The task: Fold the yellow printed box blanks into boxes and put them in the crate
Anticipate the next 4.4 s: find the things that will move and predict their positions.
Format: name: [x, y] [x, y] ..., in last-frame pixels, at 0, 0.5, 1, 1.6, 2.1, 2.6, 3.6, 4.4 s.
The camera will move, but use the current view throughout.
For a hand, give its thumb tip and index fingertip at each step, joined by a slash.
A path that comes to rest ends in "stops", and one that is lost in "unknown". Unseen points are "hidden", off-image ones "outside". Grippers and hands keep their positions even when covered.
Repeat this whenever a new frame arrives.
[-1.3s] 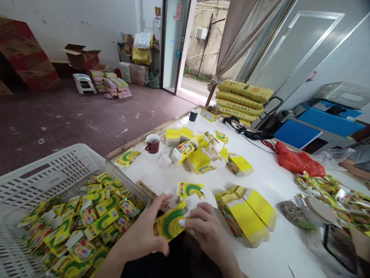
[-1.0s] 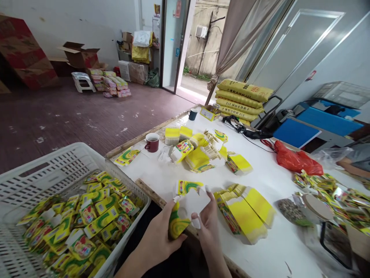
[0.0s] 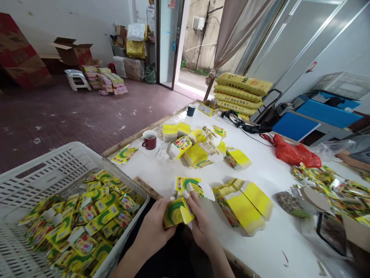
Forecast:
yellow printed box: [177, 212] [177, 216] [136, 202] hidden hidden hidden hidden hidden
yellow printed box blank: [193, 186] [193, 186] [193, 185] [194, 184] [170, 210] [150, 216] [178, 227] [175, 223]
left hand: [172, 222]/[175, 203] [179, 227]/[177, 206] [146, 205]/[134, 190] [163, 215]/[160, 203] [168, 209]/[178, 203] [155, 210]/[170, 210] [185, 252]/[183, 212] [184, 240]/[179, 213]
right hand: [189, 214]/[183, 195] [182, 226]/[182, 200] [202, 194]/[203, 189] [201, 192]/[204, 187] [189, 216]/[190, 213] [165, 245]/[170, 226] [189, 225]/[193, 201] unknown

